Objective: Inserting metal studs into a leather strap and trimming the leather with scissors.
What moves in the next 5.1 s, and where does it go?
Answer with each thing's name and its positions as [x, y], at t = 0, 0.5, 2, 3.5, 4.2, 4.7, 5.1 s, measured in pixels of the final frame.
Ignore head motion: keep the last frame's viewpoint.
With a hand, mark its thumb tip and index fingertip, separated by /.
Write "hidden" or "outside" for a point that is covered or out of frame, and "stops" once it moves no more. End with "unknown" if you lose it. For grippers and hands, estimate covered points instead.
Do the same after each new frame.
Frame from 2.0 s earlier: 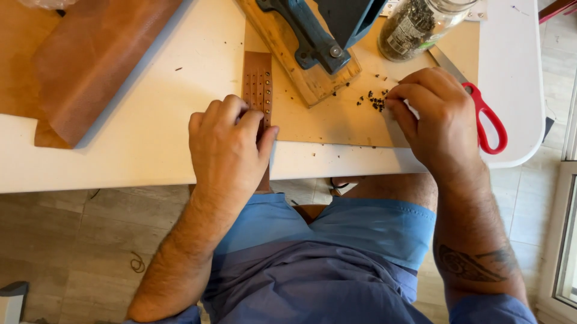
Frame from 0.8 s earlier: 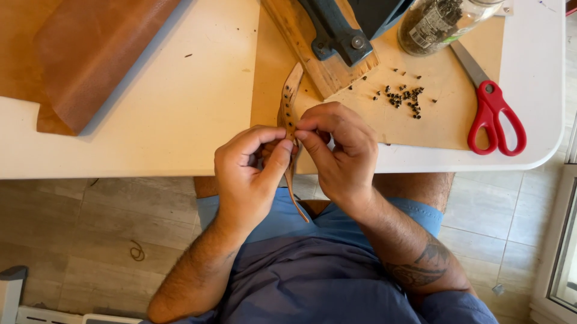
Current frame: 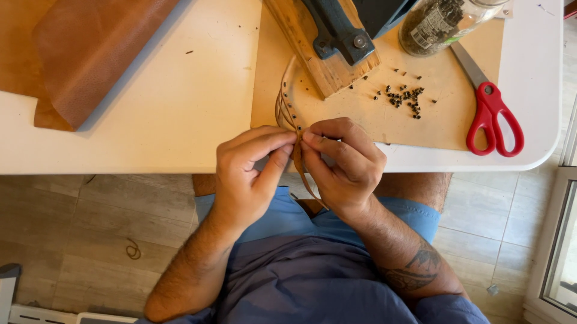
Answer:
brown perforated leather strap: [294, 129] [293, 131] [286, 141] [270, 132] [240, 100] [260, 96] [265, 101]
small metal stud: [300, 134] [301, 140] hidden [285, 143] [275, 115] [269, 97] [279, 99]
left hand: [288, 140]/[299, 135] [298, 143]/[300, 142] [295, 156]/[243, 94] [282, 153]/[243, 111] [250, 105]/[224, 79] [271, 108]/[246, 78] [277, 113]/[250, 81]
right hand: [299, 134]/[302, 137] [301, 141]/[303, 145] [297, 140]/[300, 145] [342, 130]/[344, 130] [445, 106]/[448, 105] [414, 105]/[420, 104] [418, 98]/[418, 102]

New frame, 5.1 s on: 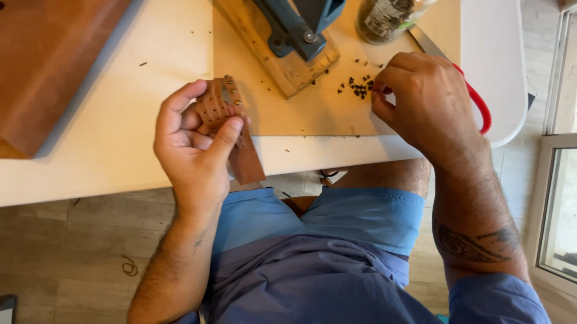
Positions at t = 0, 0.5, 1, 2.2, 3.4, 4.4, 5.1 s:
brown perforated leather strap: [222, 106] [243, 111] [241, 113] [242, 111] [244, 109] [243, 112] [240, 115]
small metal stud: [237, 103] [259, 115] [261, 118] [264, 118] [263, 111] stops
small metal stud: hidden hidden hidden hidden hidden [379, 68] [273, 126]
left hand: [236, 117]/[203, 87] [259, 125]/[219, 91] [262, 127]/[220, 99] [258, 127]/[228, 103] [258, 121]/[227, 93] [259, 128]/[210, 90] [259, 130]/[209, 94]
right hand: [382, 86]/[383, 90] [275, 125]/[276, 128] [267, 123]/[272, 122] [265, 124]/[270, 110] [374, 77]/[374, 77] [384, 62]/[385, 71] [273, 122]/[274, 125]

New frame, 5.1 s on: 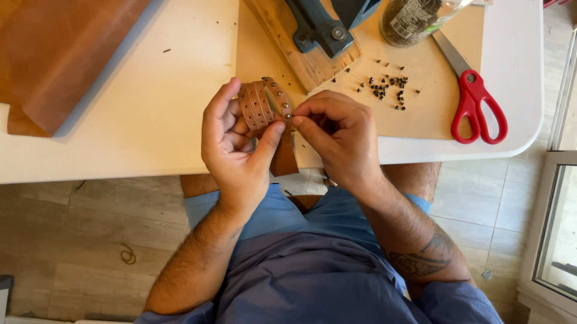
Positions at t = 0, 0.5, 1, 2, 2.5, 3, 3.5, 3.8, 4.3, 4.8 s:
brown perforated leather strap: [262, 107] [266, 108] [269, 107] [273, 109] [273, 110] [274, 110] [275, 118] [278, 116] [271, 110] [273, 111]
left hand: [280, 123]/[234, 84] [280, 123]/[235, 84] [284, 124]/[241, 86] [288, 123]/[252, 84] [286, 123]/[255, 89] [286, 121]/[257, 90] [286, 130]/[266, 103] [287, 131]/[265, 107] [288, 127]/[259, 94] [289, 128]/[260, 94]
right hand: [293, 117]/[295, 119] [287, 129]/[290, 122] [293, 122]/[297, 125] [295, 130]/[298, 130] [293, 130]/[297, 128] [292, 127]/[298, 126] [294, 131]/[297, 132] [295, 129]/[298, 133] [393, 95]/[397, 96] [392, 88]/[400, 101]

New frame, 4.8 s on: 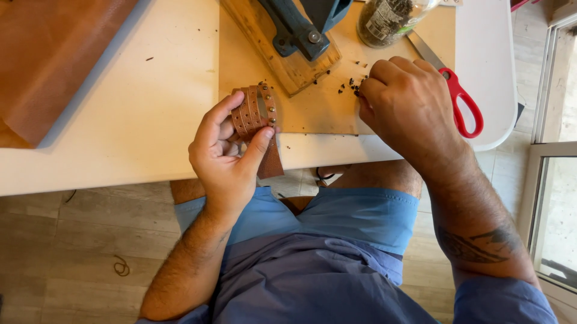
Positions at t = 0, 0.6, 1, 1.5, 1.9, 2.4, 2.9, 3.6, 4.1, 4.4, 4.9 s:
small metal stud: hidden [276, 128] [275, 124] [275, 121] [278, 111] hidden hidden hidden hidden hidden hidden
left hand: [271, 129]/[240, 96] [270, 127]/[239, 99] [270, 127]/[245, 103] [271, 128]/[250, 103] [272, 119]/[253, 94] [266, 124]/[241, 91] [269, 123]/[240, 91] [269, 125]/[242, 89] [269, 121]/[238, 88] [267, 121]/[238, 89] [271, 123]/[239, 93]
right hand: [370, 87]/[379, 99] [281, 125]/[281, 128] [279, 122]/[280, 125] [278, 117]/[279, 121] [286, 107]/[282, 108] [371, 90]/[367, 92] [370, 82]/[375, 87] [375, 80]/[373, 84] [279, 126]/[280, 127] [275, 124]/[278, 124] [278, 123]/[276, 114]

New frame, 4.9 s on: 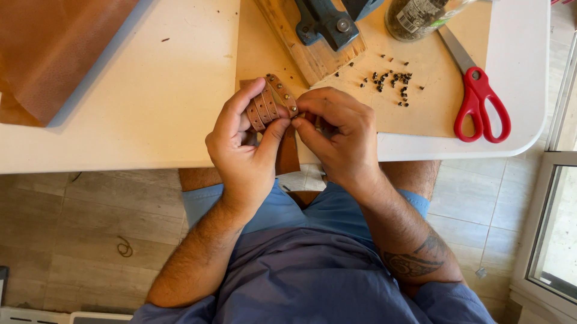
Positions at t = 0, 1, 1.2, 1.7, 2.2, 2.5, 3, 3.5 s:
brown perforated leather strap: [271, 105] [273, 106] [273, 104] [273, 104] [272, 107] [272, 108] [265, 115] [274, 115]
small metal stud: [297, 116] hidden hidden hidden [290, 123] [285, 133] [274, 148] [291, 137]
left hand: [288, 116]/[257, 82] [285, 121]/[258, 89] [284, 121]/[256, 89] [286, 121]/[258, 89] [282, 123]/[256, 89] [278, 126]/[254, 96] [266, 142]/[241, 104] [281, 134]/[258, 107]
right hand: [296, 116]/[294, 107] [296, 116]/[293, 111] [293, 117]/[291, 110] [292, 118]/[291, 110] [290, 122]/[294, 122] [287, 125]/[295, 127] [274, 146]/[283, 148] [291, 130]/[296, 132]

